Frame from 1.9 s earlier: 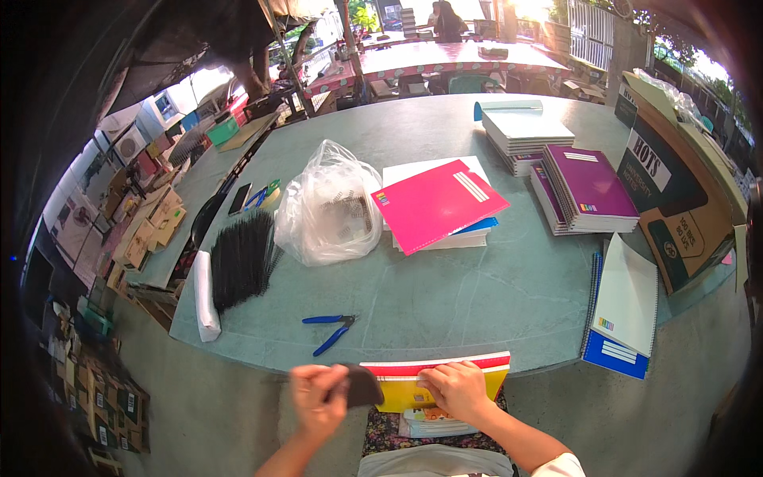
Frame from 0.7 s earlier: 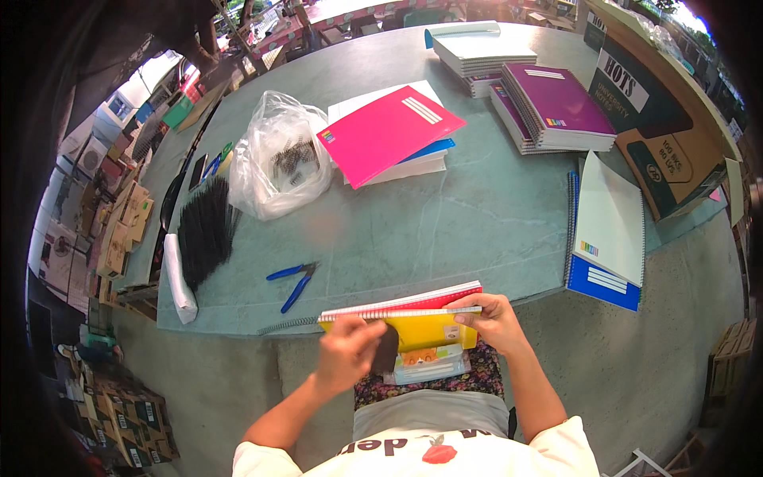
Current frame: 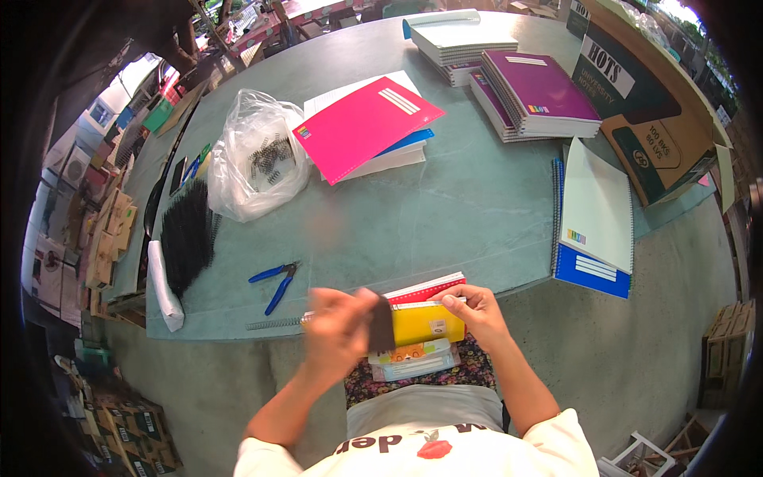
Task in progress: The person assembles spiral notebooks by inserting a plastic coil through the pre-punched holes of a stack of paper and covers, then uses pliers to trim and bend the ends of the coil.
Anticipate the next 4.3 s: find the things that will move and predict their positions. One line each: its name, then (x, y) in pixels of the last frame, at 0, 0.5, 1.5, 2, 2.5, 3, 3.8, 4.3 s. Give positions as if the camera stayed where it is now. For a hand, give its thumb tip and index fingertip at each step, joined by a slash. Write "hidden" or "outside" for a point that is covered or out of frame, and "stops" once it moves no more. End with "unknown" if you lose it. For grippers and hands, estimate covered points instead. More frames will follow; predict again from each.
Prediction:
black rubber pad: (379, 322) (402, 322) (361, 248) stops
blue-handled pliers: (279, 281) (279, 281) (279, 281) (279, 281) (279, 281) (279, 281) (304, 349) (306, 343)
yellow notebook: (408, 324) (429, 323) (397, 337) (377, 334) (371, 337) (370, 339) (326, 351) (332, 349)
black spiral coil: (340, 316) (367, 315) (388, 320) (380, 320) (374, 321) (364, 324) (322, 326) (330, 329)
left hand: (359, 319)/(363, 302) (385, 316)/(392, 298) (351, 224)/(350, 209) (442, 316)/(439, 301) (450, 322)/(453, 310) (336, 280)/(332, 232) (313, 358)/(319, 343) (313, 353)/(304, 347)
right hand: (442, 300)/(432, 302) (439, 297)/(430, 302) (430, 305)/(421, 300) (433, 317)/(433, 321) (441, 323)/(435, 323) (446, 312)/(437, 305) (314, 318)/(300, 309) (320, 327)/(303, 326)

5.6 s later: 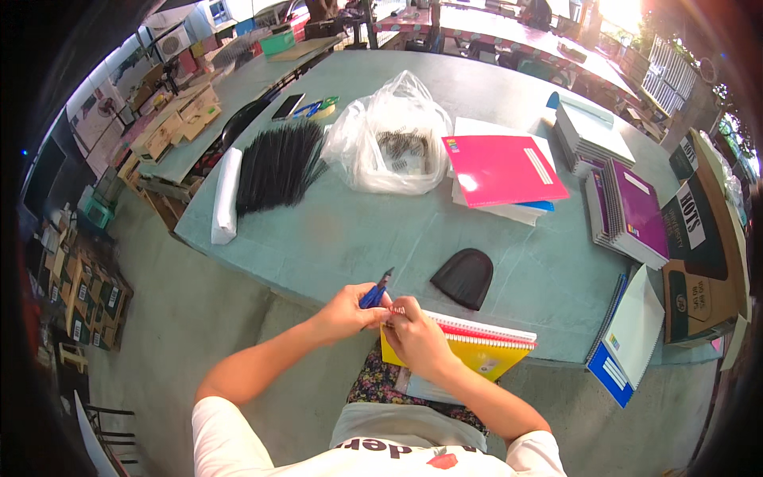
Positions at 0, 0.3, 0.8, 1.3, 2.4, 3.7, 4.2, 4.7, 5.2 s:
black rubber pad: (464, 278) (464, 278) (464, 278) (464, 278) (464, 278) (464, 278) (464, 278) (464, 278) (387, 321)
blue-handled pliers: (376, 291) (365, 163) (376, 242) (364, 248) stops
yellow notebook: (460, 354) (458, 357) (606, 300) (638, 349) stops
red notebook: (467, 330) (467, 330) (467, 330) (467, 330) (467, 330) (454, 344) (452, 346) (458, 344) (445, 342)
black spiral coil: (463, 337) (456, 344) (663, 296) (629, 311) (623, 319) stops
black spiral coil: hidden hidden hidden hidden (160, 218) (379, 312) (367, 310) (360, 313) (358, 305)
left hand: (386, 313)/(382, 309) (384, 185)/(380, 189) (366, 244)/(355, 229) (299, 200)/(292, 189) (176, 211)/(185, 192) (386, 313)/(380, 311) (380, 317)/(381, 302) (417, 268)/(409, 258) (382, 319)/(388, 299)
right hand: (386, 331)/(389, 323) (386, 348)/(384, 333) (636, 342)/(644, 328) (616, 316)/(629, 311) (350, 446)/(336, 433) (405, 321)/(401, 314) (396, 318)/(400, 311) (397, 316)/(402, 312) (452, 335)/(461, 330)

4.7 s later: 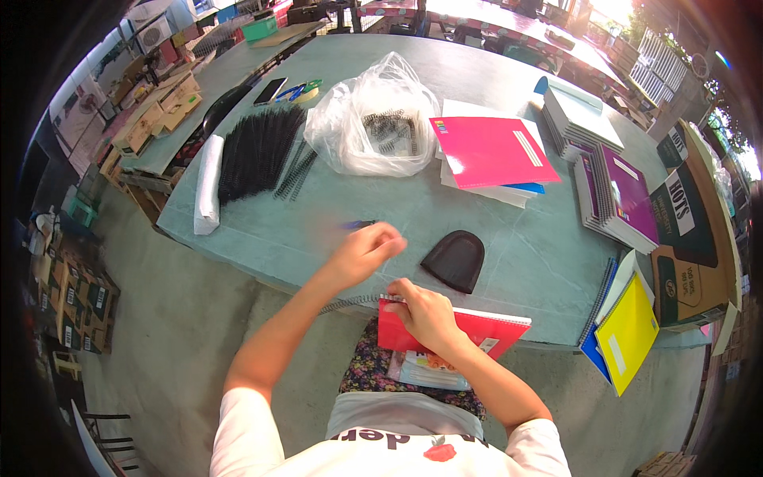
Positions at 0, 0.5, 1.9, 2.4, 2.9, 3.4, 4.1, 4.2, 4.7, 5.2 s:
black rubber pad: (454, 260) (381, 309) (405, 313) (363, 299) (427, 310) (416, 297) (470, 337) (469, 324) (492, 338) (465, 269)
red notebook: (454, 330) (439, 329) (459, 336) (458, 331) (456, 324) (462, 330) stops
black spiral coil: (352, 302) (350, 293) (386, 297) (408, 298) (389, 293) (409, 296) (429, 304) (438, 306) (453, 309) (452, 314)
left hand: (409, 253)/(400, 243) (376, 306)/(381, 286) (404, 322)/(418, 312) (345, 273)/(338, 244) (417, 299)/(425, 284) (418, 308)/(427, 292) (459, 329)/(473, 316) (457, 313)/(469, 302) (486, 321)/(500, 305) (474, 326)/(474, 317)
right hand: (390, 304)/(395, 298) (446, 321)/(456, 316) (441, 324)/(447, 319) (559, 416)/(538, 404) (486, 314)/(504, 295) (509, 326)/(505, 324) (504, 328)/(500, 327) (509, 327)/(499, 326) (523, 323)/(491, 324) (505, 329)/(506, 316)

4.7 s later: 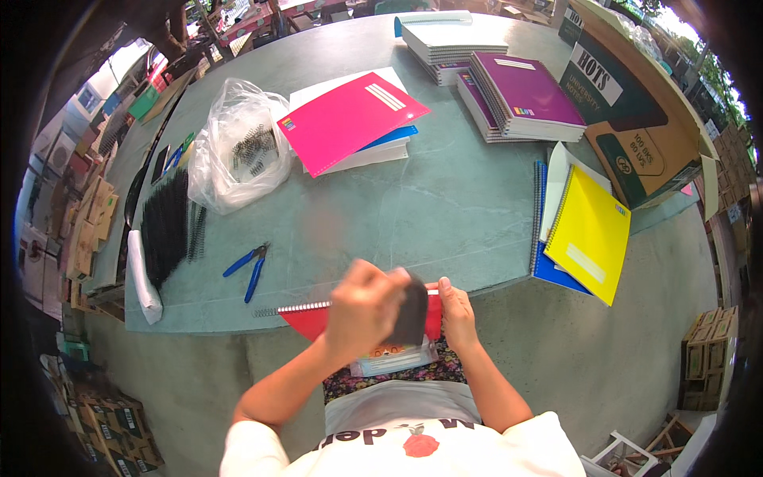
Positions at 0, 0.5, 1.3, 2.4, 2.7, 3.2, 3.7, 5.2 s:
black rubber pad: (409, 310) (356, 252) stops
blue-handled pliers: (250, 266) (250, 266) (250, 266) (278, 332) (283, 333) (286, 332) (279, 349) (246, 280)
red notebook: (364, 318) (370, 322) (349, 321) (343, 328) (346, 328) (349, 329) (345, 330) (615, 238)
black spiral coil: (346, 302) (358, 303) (351, 303) (341, 301) (343, 301) (355, 303) (353, 301) (588, 200)
left hand: (393, 296)/(396, 276) (391, 304)/(390, 294) (442, 312)/(443, 299) (289, 347)/(298, 330) (297, 343)/(294, 333) (304, 340)/(303, 339) (289, 345)/(313, 339) (203, 252)/(196, 248)
right hand: (444, 279)/(412, 293) (423, 294)/(418, 280) (437, 311)/(439, 309) (295, 309)/(274, 303) (299, 314)/(281, 314) (302, 313)/(303, 303) (306, 313)/(306, 303) (650, 268)/(656, 258)

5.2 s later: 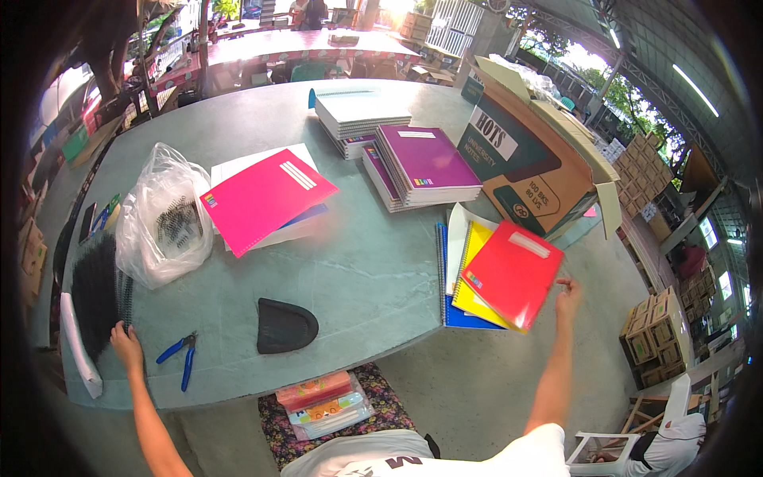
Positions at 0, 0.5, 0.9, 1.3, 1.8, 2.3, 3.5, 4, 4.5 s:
red notebook: (513, 273) (464, 267) stops
unbound notebooks with pink and purple covers: (267, 199) (267, 199) (257, 200) (263, 184) (261, 183) (263, 182) (261, 183) (233, 177) (267, 295)
black spiral coil: (482, 247) (430, 260) (439, 252) stops
black spiral coil: (126, 312) (109, 308) (66, 348) hidden (120, 440) (115, 443) (121, 446) (114, 384) (144, 358)
left hand: (126, 328)/(119, 323) (103, 317)/(99, 320) (52, 341)/(52, 333) unknown
right hand: (553, 288)/(557, 278) (498, 277)/(510, 265) (262, 259)/(250, 222) (229, 237)/(213, 224) (227, 227)/(214, 223) (230, 227)/(216, 223) (228, 226)/(215, 216) (235, 185)/(229, 171) (364, 308)/(371, 267)

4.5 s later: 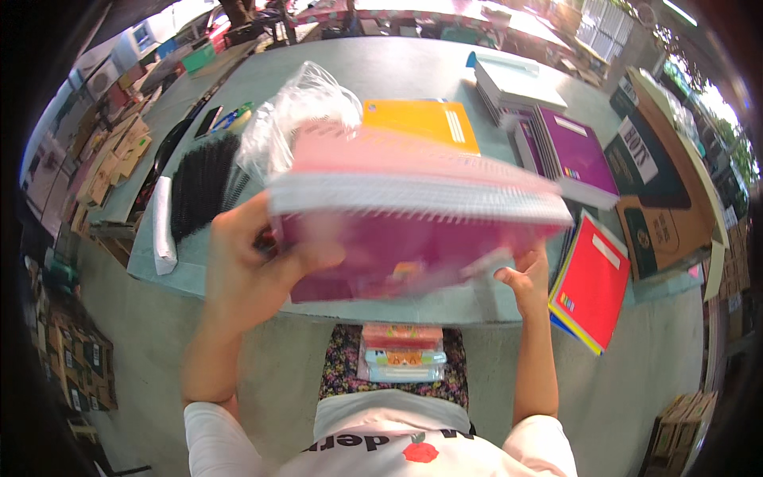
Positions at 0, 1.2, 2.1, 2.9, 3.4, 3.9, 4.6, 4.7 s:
blue-handled pliers: hidden (266, 254) (237, 243) stops
unbound notebooks with pink and purple covers: (411, 227) (407, 320) (416, 316) (422, 324) stops
black spiral coil: (262, 242) hidden (277, 313) (264, 366) (266, 379) (268, 393) (320, 362) (319, 374)
left hand: (340, 257)/(328, 215) (301, 289)/(316, 270) (296, 273)/(291, 282) (331, 359)/(330, 328) (323, 350)/(328, 322) (334, 363)/(329, 329) (326, 324)/(328, 336) (322, 320)/(330, 345)
right hand: (492, 274)/(509, 238) (475, 290)/(473, 284) (356, 317)/(352, 286) (367, 347)/(352, 334) (367, 340)/(352, 325) (357, 331)/(350, 317) (346, 329)/(341, 314) (344, 330)/(339, 317)

